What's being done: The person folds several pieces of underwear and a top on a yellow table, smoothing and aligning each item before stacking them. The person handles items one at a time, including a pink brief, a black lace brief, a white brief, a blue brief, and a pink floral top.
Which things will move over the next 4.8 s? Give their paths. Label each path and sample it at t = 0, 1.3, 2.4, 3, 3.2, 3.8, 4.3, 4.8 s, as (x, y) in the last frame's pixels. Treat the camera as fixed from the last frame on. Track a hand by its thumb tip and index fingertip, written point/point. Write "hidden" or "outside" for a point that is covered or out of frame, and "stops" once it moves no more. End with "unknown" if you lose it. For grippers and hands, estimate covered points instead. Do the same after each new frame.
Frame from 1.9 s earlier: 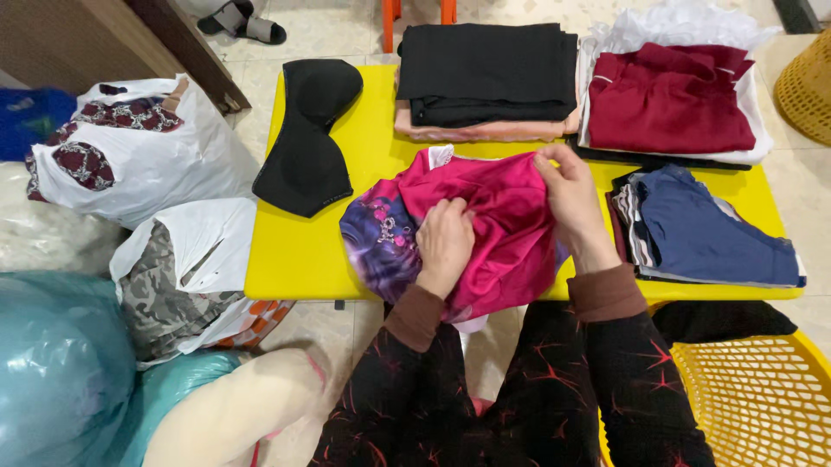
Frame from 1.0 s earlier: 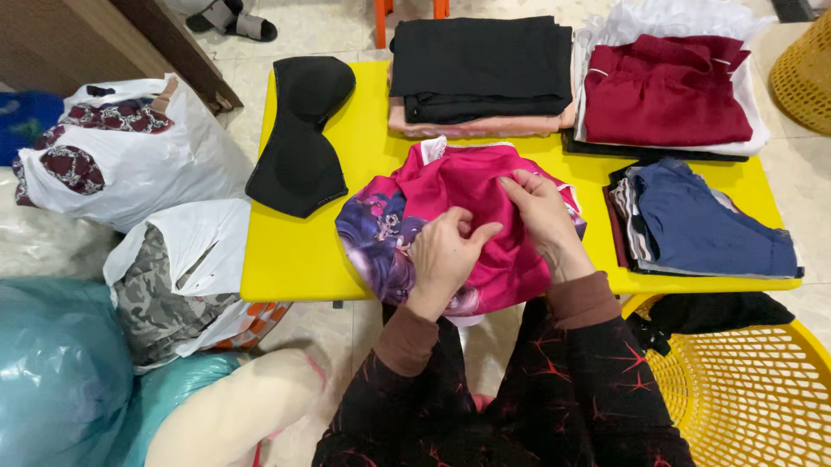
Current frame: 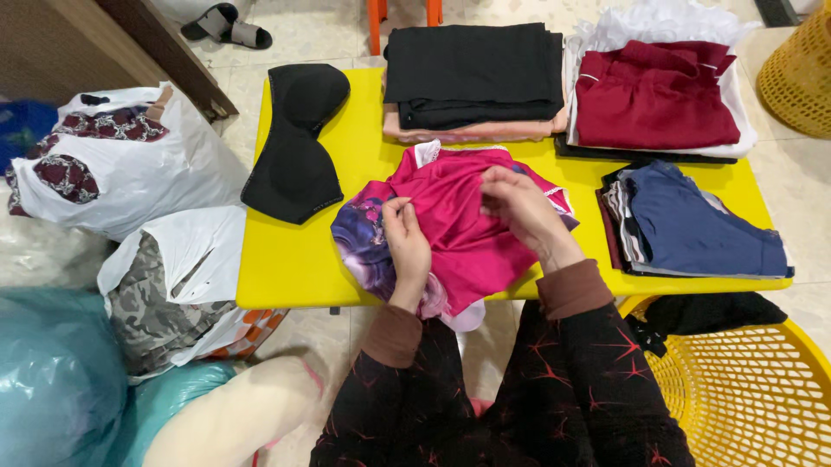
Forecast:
left hand: (408, 204)/(409, 200) (454, 238)/(455, 235) (416, 220)/(430, 214) (462, 224)/(444, 221) (450, 204)/(449, 211) (448, 214)/(441, 223) (436, 208)/(443, 221) (474, 226)/(481, 220)
right hand: (489, 187)/(483, 187) (462, 233)/(477, 235) (468, 234)/(466, 225) (484, 190)/(478, 197) (505, 192)/(506, 177) (473, 230)/(466, 225) (525, 181)/(522, 175) (494, 252)/(496, 243)

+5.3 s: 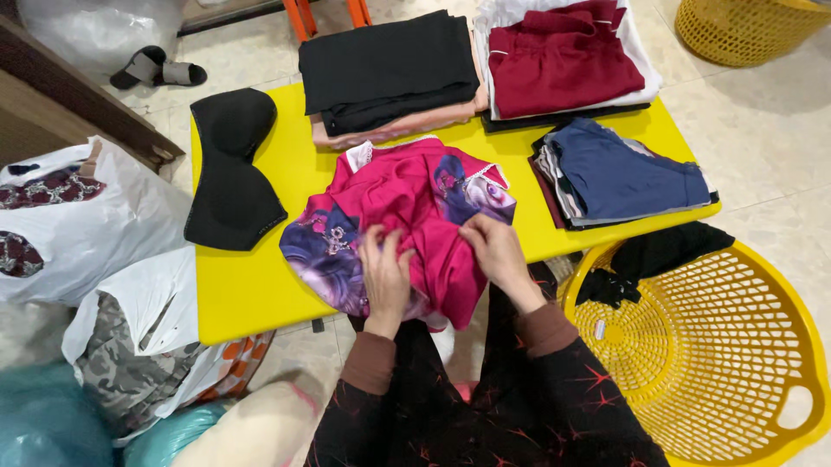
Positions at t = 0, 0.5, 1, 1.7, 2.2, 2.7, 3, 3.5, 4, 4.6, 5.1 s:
pink top with purple floral print: (405, 227) (403, 236) (411, 225) (410, 228) (412, 231) (420, 230) (418, 224) (429, 227) (437, 222) (432, 219) (443, 218)
left hand: (414, 248)/(401, 229) (430, 240)/(430, 232) (421, 233)/(434, 223) (445, 246)/(437, 241) (407, 205)/(429, 202) (407, 200)/(373, 162) (468, 283)/(459, 244) (466, 235)/(464, 220) (430, 258)/(399, 212) (426, 225)/(425, 223) (433, 209)/(436, 213)
right hand: (463, 232)/(468, 232) (468, 212)/(483, 204) (458, 249)/(466, 241) (484, 213)/(474, 205) (478, 220)/(481, 220) (507, 258)/(501, 249) (606, 298)/(606, 296) (591, 282)/(596, 271) (545, 187)/(540, 176) (469, 229)/(471, 222) (468, 247)/(483, 219)

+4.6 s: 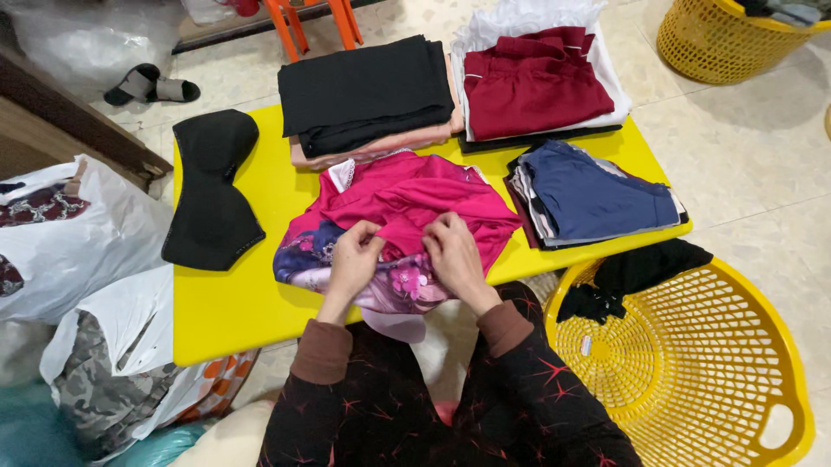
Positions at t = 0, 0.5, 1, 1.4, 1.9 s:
pink top with purple floral print: (393, 228) (398, 227) (410, 224) (406, 222) (406, 209)
left hand: (385, 235)/(385, 233) (386, 218)/(390, 223) (433, 259)/(419, 240) (357, 221)/(348, 215) (368, 231)/(349, 216)
right hand: (425, 238)/(428, 232) (416, 255)/(430, 228) (448, 245)/(449, 226) (558, 270)/(548, 268) (594, 263)/(617, 256)

